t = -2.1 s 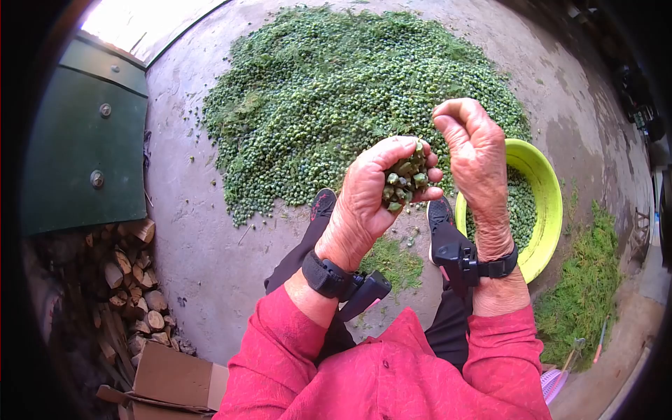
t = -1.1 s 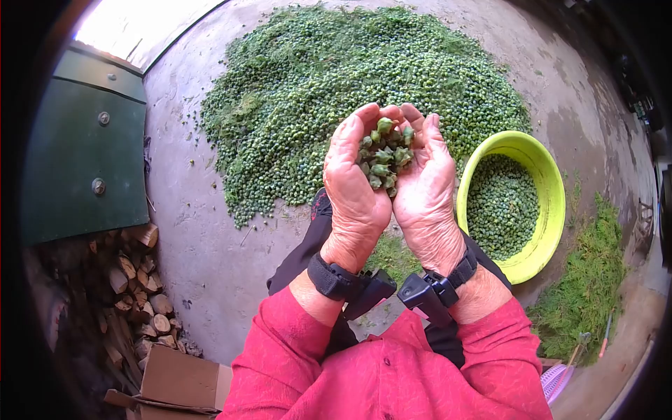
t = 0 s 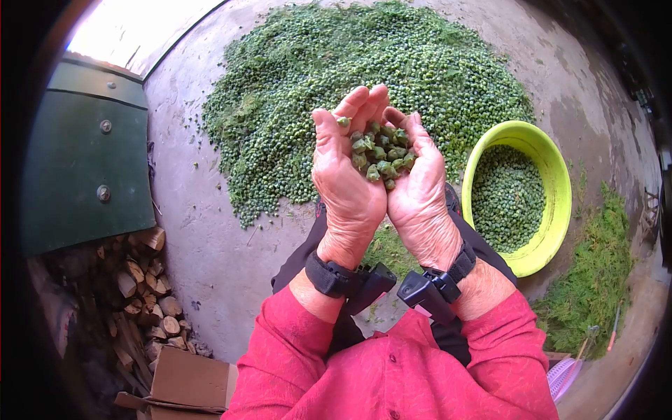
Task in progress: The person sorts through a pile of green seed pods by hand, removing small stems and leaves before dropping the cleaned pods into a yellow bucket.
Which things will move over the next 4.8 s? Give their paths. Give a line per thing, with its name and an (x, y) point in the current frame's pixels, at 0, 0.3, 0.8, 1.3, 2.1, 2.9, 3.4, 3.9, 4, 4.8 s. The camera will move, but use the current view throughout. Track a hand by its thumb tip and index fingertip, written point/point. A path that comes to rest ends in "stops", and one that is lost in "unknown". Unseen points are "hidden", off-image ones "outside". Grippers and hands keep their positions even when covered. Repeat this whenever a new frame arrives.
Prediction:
handful of green seed pods: (381, 153) (385, 153) (418, 153) (430, 146) (424, 149) (421, 148) (526, 138) hidden hidden hidden
left hand: (310, 108)/(364, 90) (320, 108)/(372, 87) (391, 117)/(420, 91) (406, 122)/(421, 81) (412, 122)/(410, 118) (408, 118)/(412, 115) (392, 118)/(393, 115) (339, 126)/(342, 115) (337, 129)/(341, 117) (291, 180)/(293, 169)
right hand: (417, 114)/(386, 110) (416, 113)/(384, 113) (438, 115)/(413, 110) (452, 110)/(429, 107) (441, 108)/(418, 110) (436, 111)/(417, 115) (536, 121)/(526, 117) (541, 184)/(538, 185) (541, 169)/(535, 169) (374, 166)/(385, 162)

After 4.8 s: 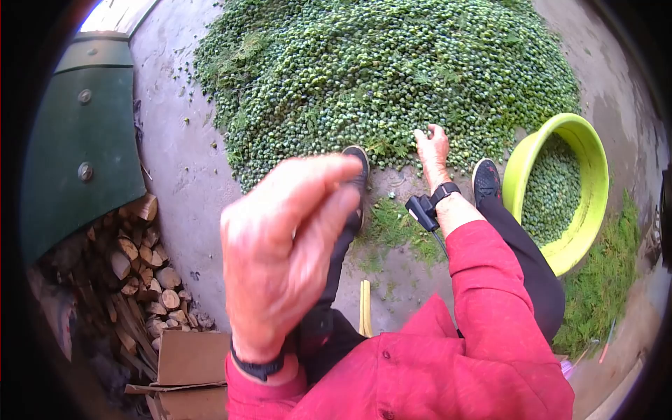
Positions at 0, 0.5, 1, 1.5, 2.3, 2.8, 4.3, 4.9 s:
handful of green seed pods: hidden hidden (407, 110) (402, 143) (535, 219) (532, 162) (495, 99) (494, 123)
left hand: (344, 191)/(347, 167) (343, 220)/(344, 179) (355, 196)/(353, 160) (281, 100)/(366, 78) (505, 97)/(545, 99) (498, 81)/(537, 80) (444, 63)/(494, 48) (451, 63)/(498, 48)
right hand: (413, 131)/(425, 126) (366, 135)/(374, 109) (397, 113)/(399, 103) (351, 150)/(361, 106) (594, 178)/(600, 147) unknown

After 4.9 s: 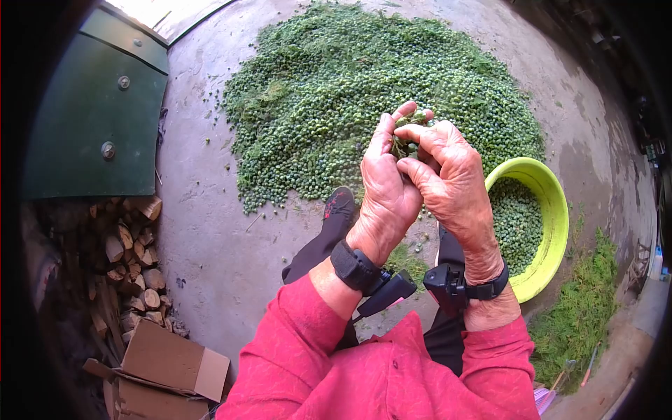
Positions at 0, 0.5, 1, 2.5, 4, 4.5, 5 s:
handful of green seed pods: (406, 142) (416, 127) (403, 147) (414, 157) (416, 148) (417, 135) (409, 138)
right hand: (405, 166)/(399, 133) (406, 153)/(406, 140) (440, 123)/(433, 117) (439, 129)/(440, 119) (483, 184)/(469, 157) (409, 171)/(404, 149) (467, 172)/(467, 154)

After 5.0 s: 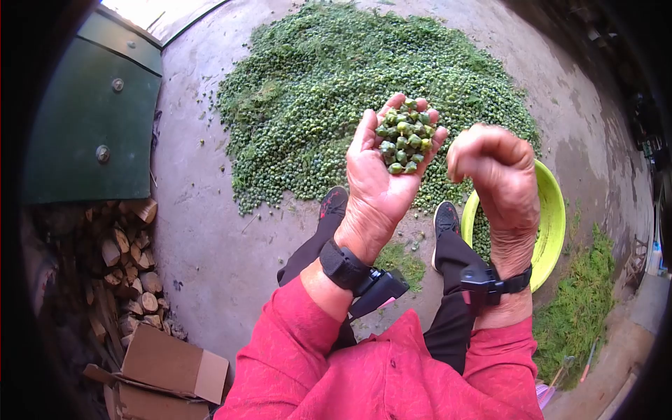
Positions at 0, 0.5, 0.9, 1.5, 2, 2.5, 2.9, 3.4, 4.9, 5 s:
handful of green seed pods: (404, 139) (413, 138) (421, 150) (417, 157) (409, 161) (417, 166) (427, 247) (403, 328) (382, 352) (391, 356)
left hand: (370, 112)/(402, 95) (378, 108)/(411, 91) (373, 110)/(407, 92) (376, 113)/(404, 102) (368, 114)/(398, 111) (394, 121)/(426, 122) (411, 202)/(440, 203) (381, 295)/(424, 286) (346, 327)/(405, 310) (357, 333)/(414, 315)
right hand: (463, 173)/(464, 155) (480, 125)/(454, 110) (475, 128)/(448, 115) (468, 134)/(445, 126) (456, 140)/(434, 135) (464, 148)/(444, 145) (550, 206)/(538, 205) (607, 270)/(613, 263) (433, 350)/(428, 334) (458, 333)/(437, 321)

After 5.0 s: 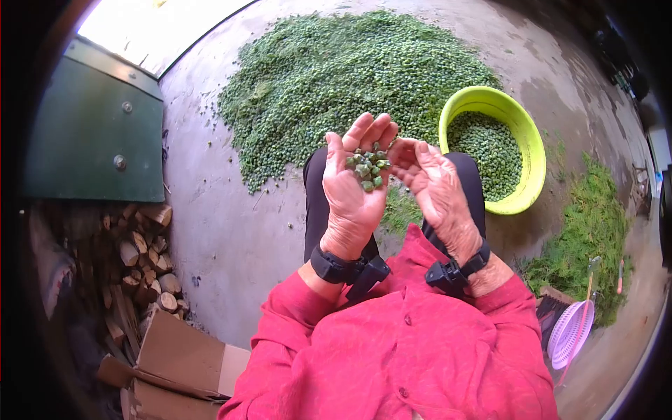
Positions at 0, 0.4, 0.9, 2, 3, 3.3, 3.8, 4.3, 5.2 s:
handful of green seed pods: (368, 167) (402, 178) hidden (440, 168) hidden hidden hidden hidden hidden
left hand: (330, 133)/(369, 116) (391, 148)/(402, 136) (459, 191)/(458, 157) (450, 176)/(440, 137) (306, 104)/(321, 103) (291, 95)/(302, 95) (280, 93)/(293, 88) (281, 88)/(294, 87) (300, 84)/(313, 83)
right hand: (420, 144)/(401, 143) (414, 146)/(392, 144) (401, 180)/(404, 166) (456, 144)/(441, 146) (552, 104)/(536, 109) (452, 79)/(448, 86) (395, 136)/(404, 134) (378, 130)/(397, 128) (377, 115)/(380, 113)

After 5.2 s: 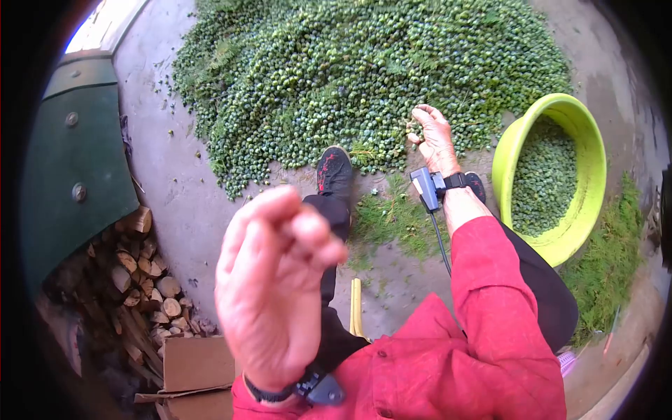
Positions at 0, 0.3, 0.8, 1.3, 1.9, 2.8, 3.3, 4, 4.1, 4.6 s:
handful of green seed pods: (415, 129) (435, 142) (460, 225) (462, 179) (497, 202) (531, 201) (545, 235) (510, 194) (512, 196) (501, 182)
left hand: (236, 229)/(279, 187) (284, 192)/(333, 155) (377, 111)/(447, 100) (397, 82)/(468, 66) (418, 101)/(519, 89) (512, 262)/(458, 18) (459, 109)/(503, 80) (471, 105)/(539, 96) (477, 104)/(542, 93) (448, 95)/(522, 82)
right hand: (414, 110)/(418, 106) (437, 102)/(438, 91) (465, 254)/(485, 241) (503, 303)/(546, 300) (631, 199)/(615, 129) (605, 149)/(564, 115) unknown

